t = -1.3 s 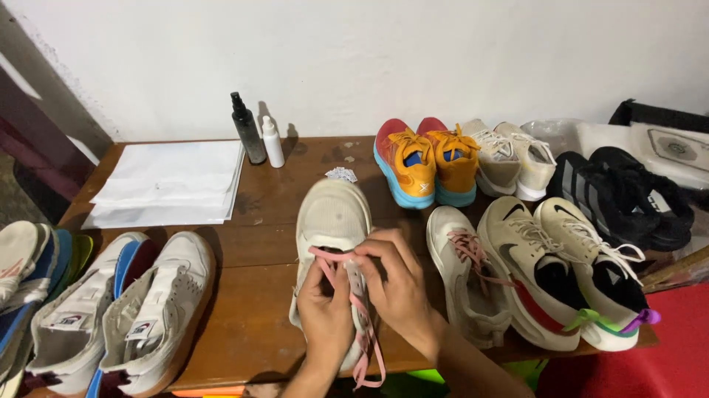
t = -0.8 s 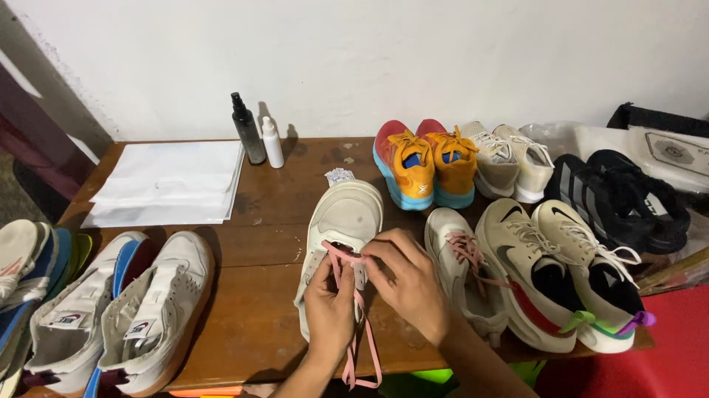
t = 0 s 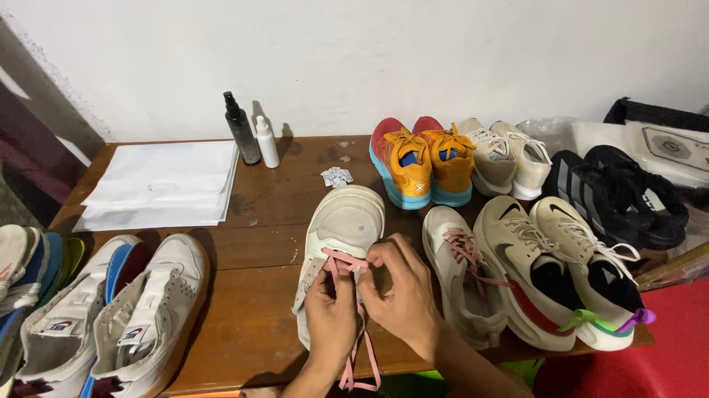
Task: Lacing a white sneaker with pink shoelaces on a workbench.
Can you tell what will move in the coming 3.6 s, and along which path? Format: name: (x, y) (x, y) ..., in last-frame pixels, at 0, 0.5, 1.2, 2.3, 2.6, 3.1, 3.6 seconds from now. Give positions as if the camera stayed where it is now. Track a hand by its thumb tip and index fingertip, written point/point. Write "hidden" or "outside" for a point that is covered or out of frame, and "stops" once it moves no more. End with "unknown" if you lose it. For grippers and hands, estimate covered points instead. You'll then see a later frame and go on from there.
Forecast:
white sneaker: (341, 250) (337, 248) (339, 248) (343, 243) (347, 239) (353, 295) (358, 297)
pink shoelace: (360, 307) (350, 307) (340, 263) (346, 261) (357, 259) (367, 295) (383, 292)
left hand: (342, 269)/(356, 275) (337, 273)/(352, 272) (344, 264)/(361, 259) (337, 264)/(356, 267) (346, 259)/(363, 264) (344, 269)/(358, 280) (333, 282)/(341, 297)
right hand: (369, 268)/(371, 263) (365, 268)/(365, 256) (364, 264)/(361, 263) (361, 263)/(376, 253) (366, 273)/(376, 239) (377, 267)/(370, 251) (359, 257)/(354, 255)

